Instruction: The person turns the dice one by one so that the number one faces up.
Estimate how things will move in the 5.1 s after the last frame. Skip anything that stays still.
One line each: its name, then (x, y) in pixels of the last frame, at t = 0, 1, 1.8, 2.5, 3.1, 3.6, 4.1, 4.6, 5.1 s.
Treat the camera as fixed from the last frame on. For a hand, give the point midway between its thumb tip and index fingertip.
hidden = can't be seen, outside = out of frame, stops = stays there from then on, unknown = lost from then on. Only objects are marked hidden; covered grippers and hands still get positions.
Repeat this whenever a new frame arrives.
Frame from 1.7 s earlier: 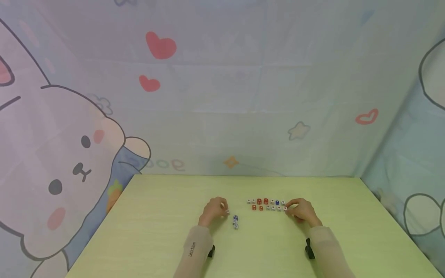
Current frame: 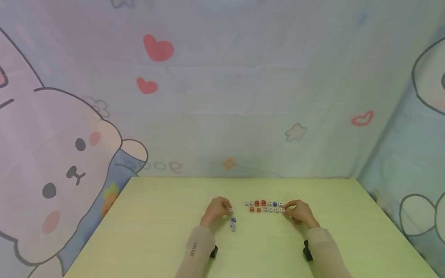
white die: (231, 209) (246, 209) stops
left hand: (230, 207) (244, 206) (231, 214) stops

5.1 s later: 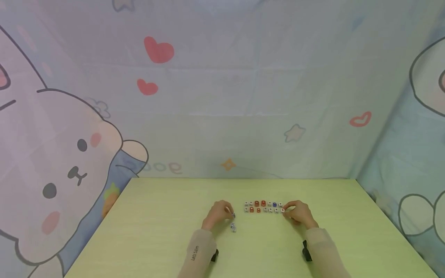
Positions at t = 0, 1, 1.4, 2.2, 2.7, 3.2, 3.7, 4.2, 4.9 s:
blue die: (234, 216) (233, 214) (233, 215) (235, 215) (235, 214) (236, 213) (240, 202) stops
left hand: (232, 211) (231, 210) (231, 211) (232, 209) (232, 211) (234, 210) (239, 200) (239, 201) (233, 204)

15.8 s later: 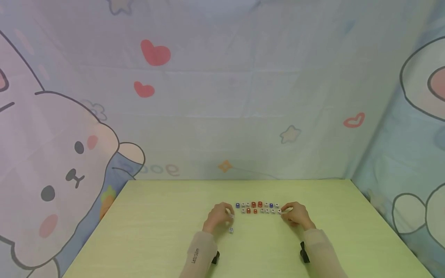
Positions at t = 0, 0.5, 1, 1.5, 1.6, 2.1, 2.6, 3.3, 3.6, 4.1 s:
left hand: (231, 214) (230, 216) (230, 214) (235, 206) (235, 207) (232, 208) (228, 222) stops

